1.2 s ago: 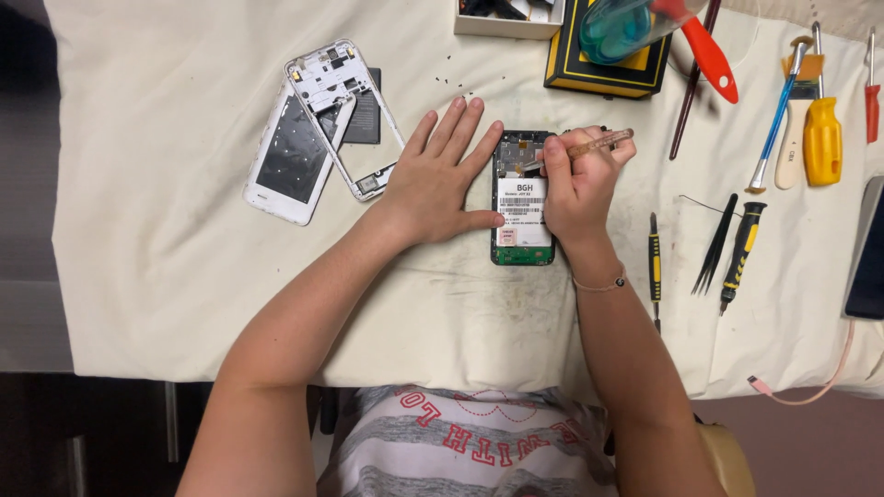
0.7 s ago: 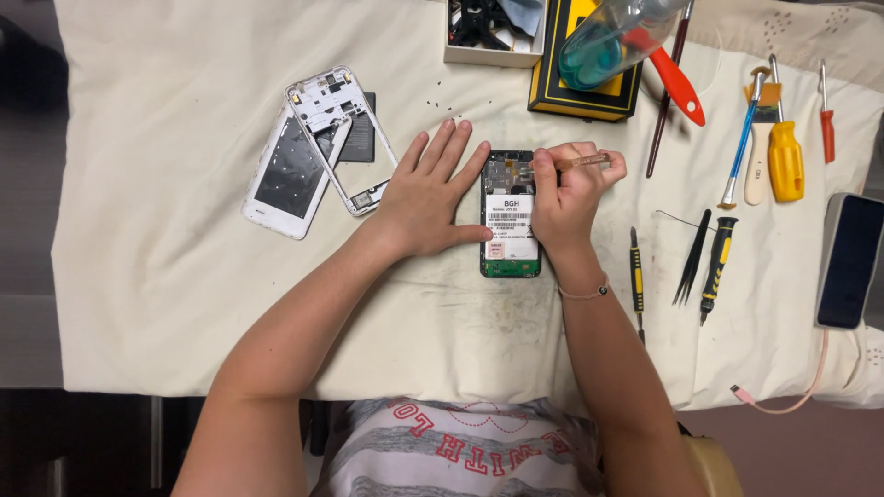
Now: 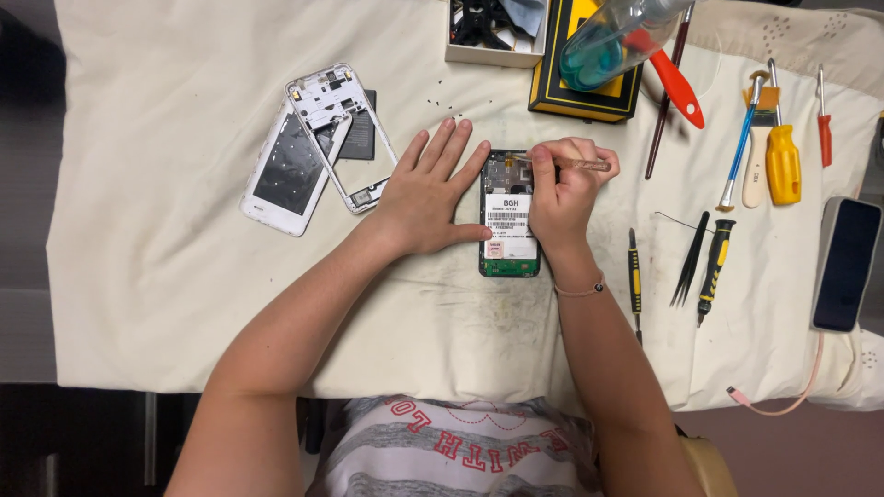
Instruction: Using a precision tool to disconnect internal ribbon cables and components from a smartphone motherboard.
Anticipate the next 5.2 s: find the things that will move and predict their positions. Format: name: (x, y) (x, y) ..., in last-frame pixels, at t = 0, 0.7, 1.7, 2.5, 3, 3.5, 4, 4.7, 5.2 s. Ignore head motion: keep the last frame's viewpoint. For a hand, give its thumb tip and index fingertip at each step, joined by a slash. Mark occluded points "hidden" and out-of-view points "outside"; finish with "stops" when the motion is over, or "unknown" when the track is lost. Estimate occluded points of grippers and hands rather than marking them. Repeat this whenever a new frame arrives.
thin brush with translucent pink handle: (564, 163) (577, 159) (586, 160) (579, 163) (581, 164) (568, 168) (582, 166) (591, 161) (589, 163)
right hand: (536, 143)/(529, 154) (554, 139)/(542, 155) (563, 140)/(552, 159) (553, 146)/(545, 165) (555, 147)/(544, 167) (543, 148)/(535, 163) (549, 152)/(543, 169) (565, 150)/(554, 173) (565, 153)/(549, 173)

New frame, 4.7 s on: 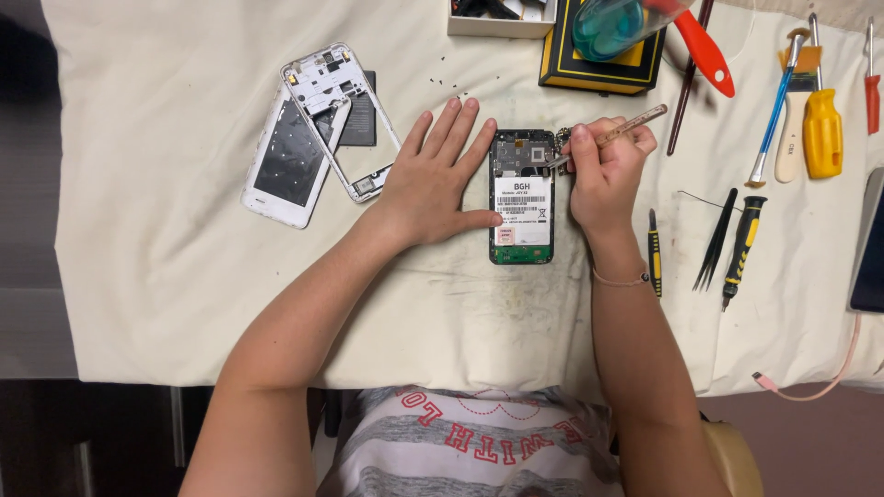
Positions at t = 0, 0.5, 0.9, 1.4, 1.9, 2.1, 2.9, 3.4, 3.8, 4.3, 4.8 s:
thin brush with translucent pink handle: (608, 137) (606, 139) (604, 137) (600, 141) (596, 142) (590, 146) (586, 153) (624, 151) (586, 149) (598, 147) (608, 145)
left hand: (506, 221)/(493, 122) (506, 189)/(516, 139) (496, 138)/(500, 120) (544, 175)/(545, 168) (519, 177)/(519, 170) (518, 179)/(513, 172) (516, 181)/(517, 173) (527, 195)/(534, 156) (525, 207)/(534, 124) (528, 207)/(533, 120) (525, 201)/(548, 184)
right hand: (579, 127)/(568, 152) (580, 130)/(562, 152) (578, 129)/(564, 150) (573, 131)/(565, 153) (576, 131)/(567, 152) (567, 134)/(563, 154) (564, 141)/(560, 156) (606, 134)/(581, 157) (565, 136)/(561, 157) (576, 133)/(567, 152) (588, 131)/(583, 155)

